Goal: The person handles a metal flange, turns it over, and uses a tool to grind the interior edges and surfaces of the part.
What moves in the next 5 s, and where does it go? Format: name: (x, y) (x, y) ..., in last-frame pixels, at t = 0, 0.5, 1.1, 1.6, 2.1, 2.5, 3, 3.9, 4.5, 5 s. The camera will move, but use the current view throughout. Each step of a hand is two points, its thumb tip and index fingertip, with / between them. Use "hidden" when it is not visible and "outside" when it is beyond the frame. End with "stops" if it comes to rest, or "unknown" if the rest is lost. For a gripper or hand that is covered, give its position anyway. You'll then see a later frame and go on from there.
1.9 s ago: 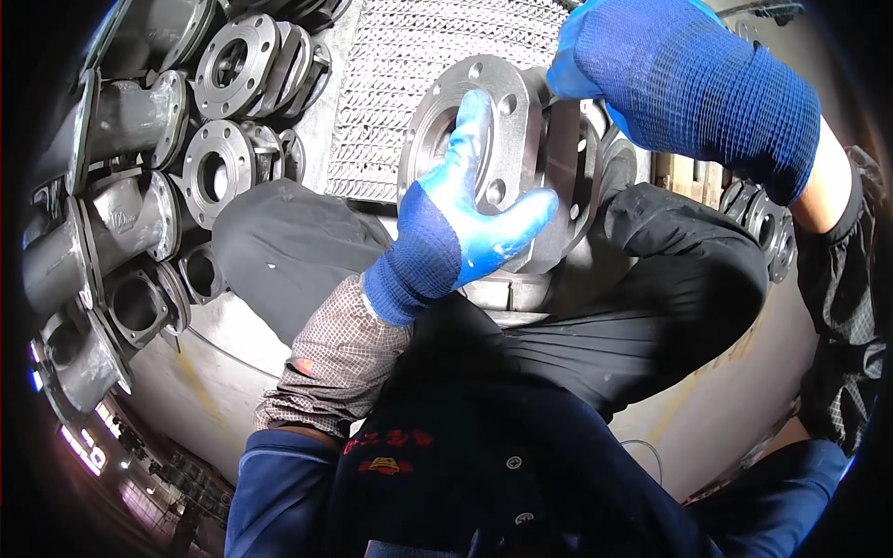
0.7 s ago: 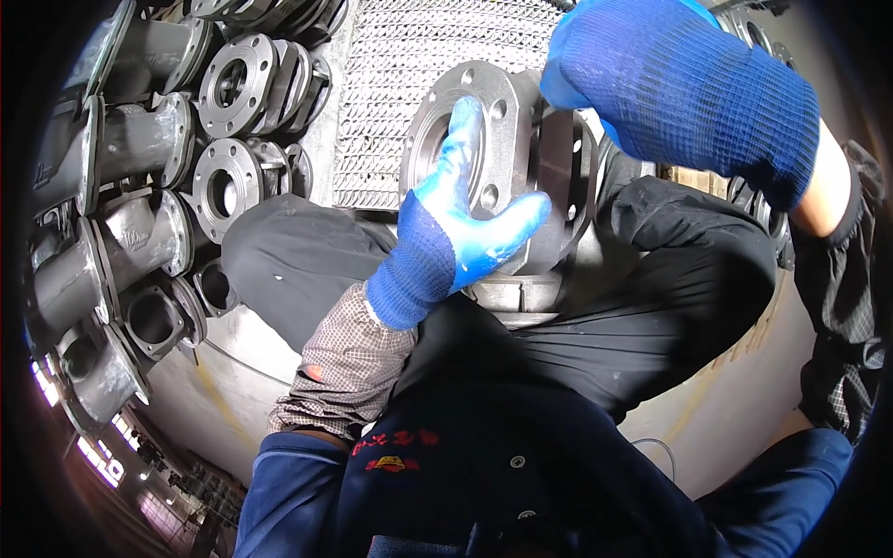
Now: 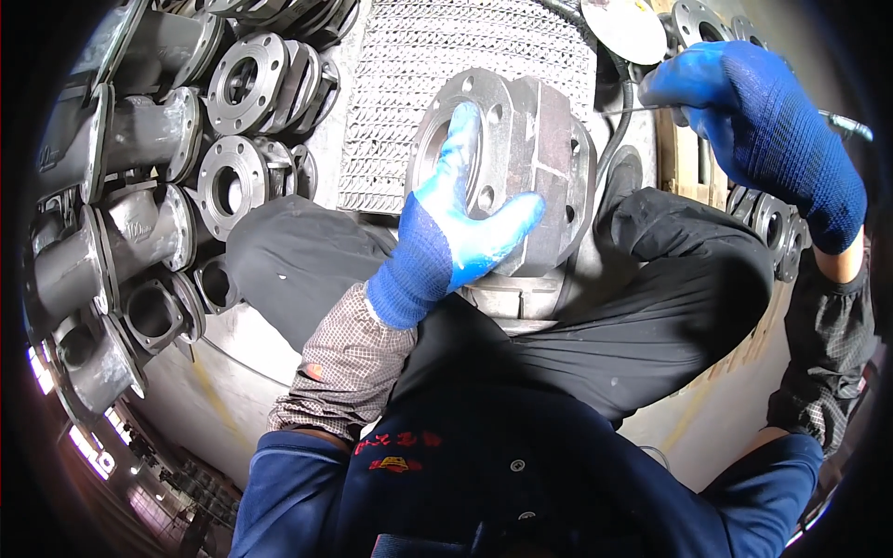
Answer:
gray flanged valve body: (502, 170) (491, 168) (479, 174) (499, 174) (505, 176) (506, 177) (508, 178) (496, 166) (464, 166) (467, 152)
thin flat metal scraper: (712, 106) (715, 112) (682, 69) (705, 80) (701, 65) (709, 75) (710, 57) (594, 112) (541, 143) hidden
left hand: (530, 209)/(464, 117) (523, 194)/(448, 110) (515, 201)/(451, 122) (536, 211)/(480, 120) (538, 213)/(482, 118) unknown
right hand: (697, 103)/(659, 96) (650, 90)/(601, 66) (594, 96)/(545, 89) (630, 107)/(586, 106) (621, 104)/(580, 105) (624, 109)/(586, 110) (621, 116)/(580, 118) (530, 114)/(569, 45) (536, 157)/(540, 145) (567, 136)/(563, 125)

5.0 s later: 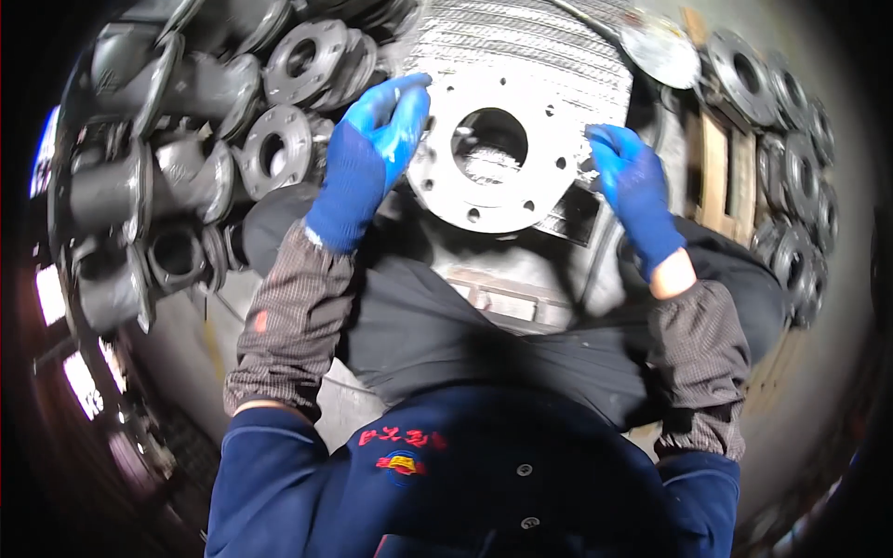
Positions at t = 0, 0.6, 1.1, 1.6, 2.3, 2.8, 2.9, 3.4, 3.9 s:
gray flanged valve body: (491, 151) (486, 160) (464, 159) (447, 156) (438, 169) (445, 163) (496, 156) (506, 149) (489, 155)
thin flat metal scraper: hidden hidden hidden hidden (546, 102) (555, 163) (584, 182) (594, 174) (579, 140)
left hand: (421, 112)/(423, 92) (406, 107)/(432, 115) (379, 124)/(408, 131) (364, 128)/(377, 136) (394, 153)/(382, 152) (371, 133)/(392, 119) (342, 132)/(361, 114) (436, 117)/(469, 117) (414, 91)/(451, 91)
right hand: (588, 145)/(586, 136) (571, 139)/(576, 131) (543, 116)/(545, 109) (520, 97)/(522, 94) (512, 103)/(510, 116) (530, 159)/(520, 134) (560, 154)/(547, 134) (568, 119)/(550, 121) (541, 123)/(528, 90)

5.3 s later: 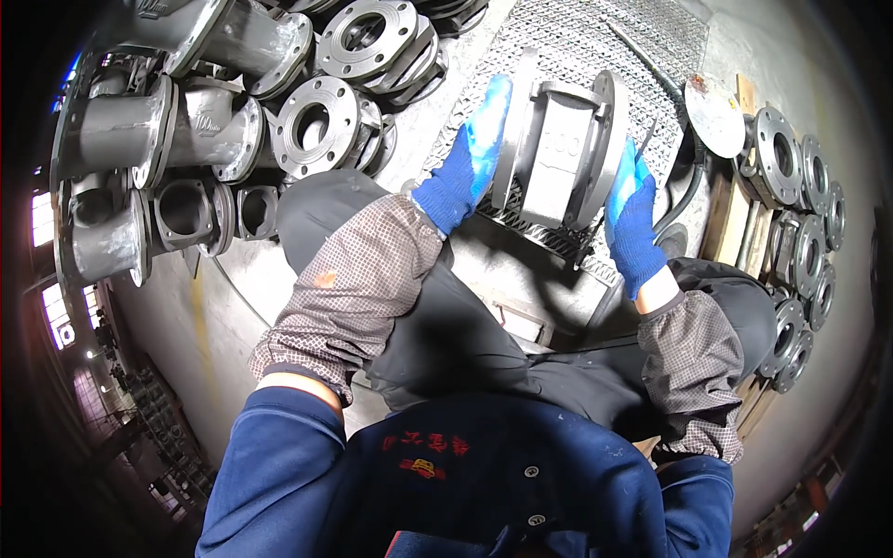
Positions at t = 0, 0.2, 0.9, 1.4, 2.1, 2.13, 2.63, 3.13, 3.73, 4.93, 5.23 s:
gray flanged valve body: (561, 146) (565, 152) (570, 164) (564, 135) (549, 137) (549, 137) (558, 136) (562, 128) (561, 125) (561, 128) (566, 142)
thin flat metal scraper: (628, 181) (636, 173) (638, 183) (635, 135) (617, 177) (618, 181) (680, 105) (657, 85) (659, 76) (660, 65) (638, 67)
left hand: (500, 81)/(527, 92) (507, 79)/(531, 101) (532, 75)/(550, 91) (512, 41)/(535, 45) (525, 71)/(522, 71) (524, 74)/(526, 72) (544, 74)/(559, 85) (545, 96)/(555, 84) (551, 80)/(557, 81) (550, 105)/(558, 85) (547, 84)/(557, 83)
right hand: (627, 141)/(607, 133) (629, 140)/(602, 144) (609, 171)/(611, 143) (600, 124)/(599, 92) (613, 144)/(595, 144) (614, 146)/(595, 146) (652, 79)/(644, 66) (630, 82)/(608, 61) (638, 72)/(603, 52) (623, 54)/(604, 31) (566, 56)/(598, 35)

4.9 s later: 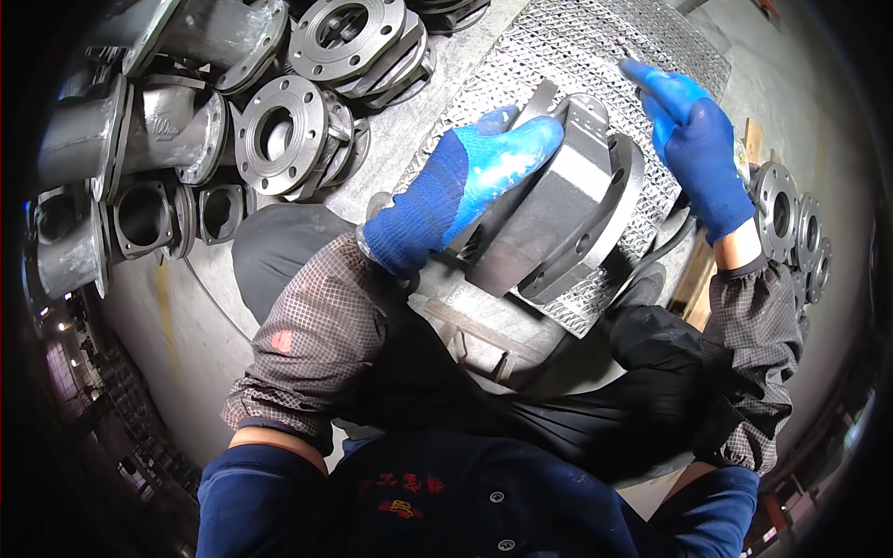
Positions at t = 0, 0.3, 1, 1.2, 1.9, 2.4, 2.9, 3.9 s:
gray flanged valve body: (555, 198) (557, 196) (545, 198) (546, 221) (542, 231) (560, 241) (579, 259) (582, 252)
thin flat metal scraper: (684, 123) (654, 113) (616, 250) (613, 267) (629, 243) (631, 284) (673, 277) hidden
left hand: (547, 170)/(562, 139) (548, 143)/(560, 132) (491, 116)/(508, 110) (507, 135)/(518, 146) (509, 109)/(529, 119) (544, 114)/(563, 125) (603, 339)/(633, 282) (535, 194)/(526, 219)
right hand: (643, 100)/(627, 69) (574, 89)/(614, 65) (618, 222)/(597, 210) (592, 247)/(595, 220) (625, 191)/(615, 173) (615, 280)/(623, 251) (687, 282)/(666, 273) (669, 248)/(661, 241)

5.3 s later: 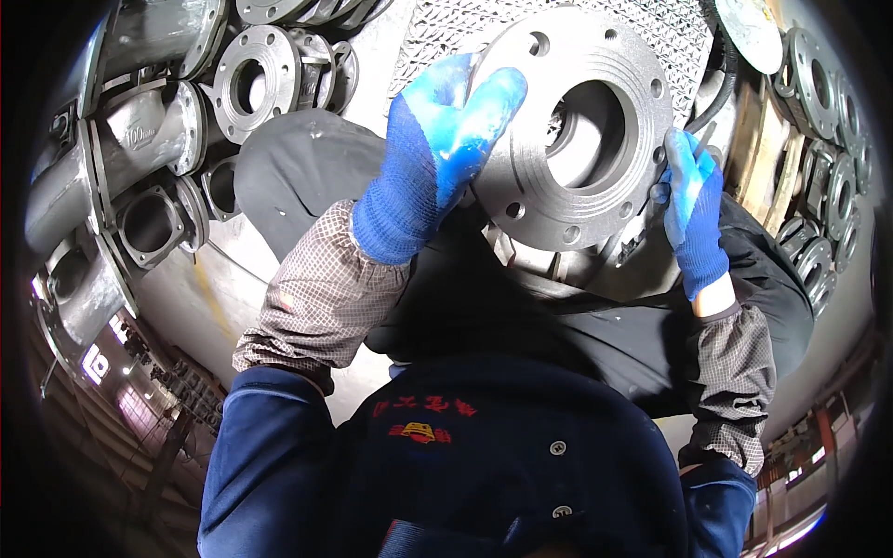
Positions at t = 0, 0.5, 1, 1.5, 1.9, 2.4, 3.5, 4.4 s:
gray flanged valve body: (572, 133) (576, 90) (562, 60) (799, 484) (757, 323) (797, 217) (809, 209) (809, 209)
thin flat metal scraper: (687, 170) (653, 180) (654, 161) (786, 511) (729, 367) (765, 278) (760, 295) (841, 222)
left hand: (515, 87)/(497, 94) (535, 24)/outside outside unknown
right hand: (674, 129)/(659, 140) (662, 81)/(633, 83) (665, 61)/(647, 75) (790, 481)/(808, 477) (742, 354)/(738, 345) (788, 260)/(784, 257) (786, 275)/(794, 250) unknown

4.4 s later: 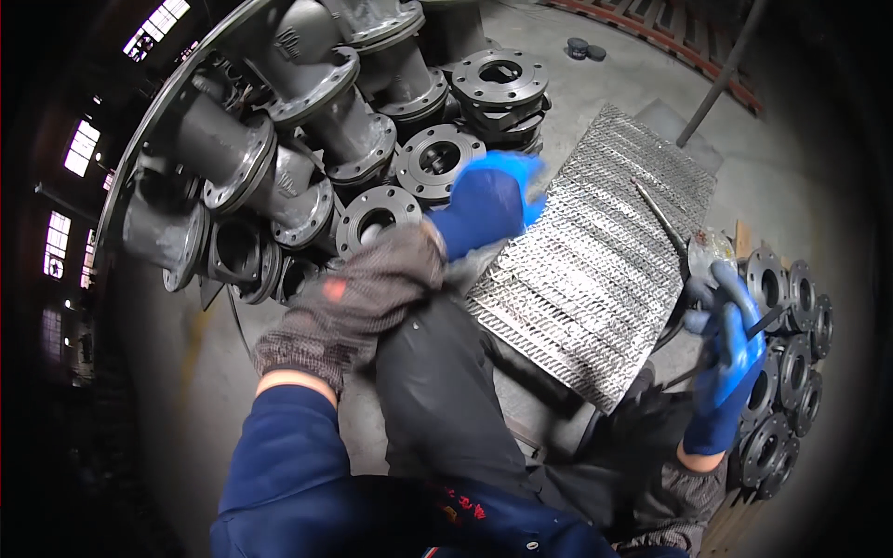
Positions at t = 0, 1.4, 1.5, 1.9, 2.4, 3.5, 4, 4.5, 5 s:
thin flat metal scraper: (728, 349) (704, 281) (700, 279) hidden hidden (635, 404) (608, 415) (627, 414) (630, 456)
gray flanged valve body: (500, 84) (584, 310) (589, 315) stops
pneumatic pencil grinder with hose: (664, 223) (664, 223) (664, 223) (677, 210) hidden (584, 373) (595, 395) (582, 370) (606, 376)
left hand: (544, 191)/(549, 162) (591, 382)/(607, 321) (582, 381)/(608, 332) (583, 266)/(591, 255) (577, 232)/(587, 216) (595, 353)/(608, 341) (603, 399)/(624, 373) (577, 319)/(599, 334) (589, 332)/(614, 338)
right hand: (741, 311)/(728, 278) (695, 246)/(692, 251) (689, 242)/(692, 252) (661, 226)/(668, 226) (668, 212)/(676, 209) (630, 376)/(626, 363) (583, 423)/(563, 449) (599, 415)/(598, 404) (638, 419)/(622, 398)

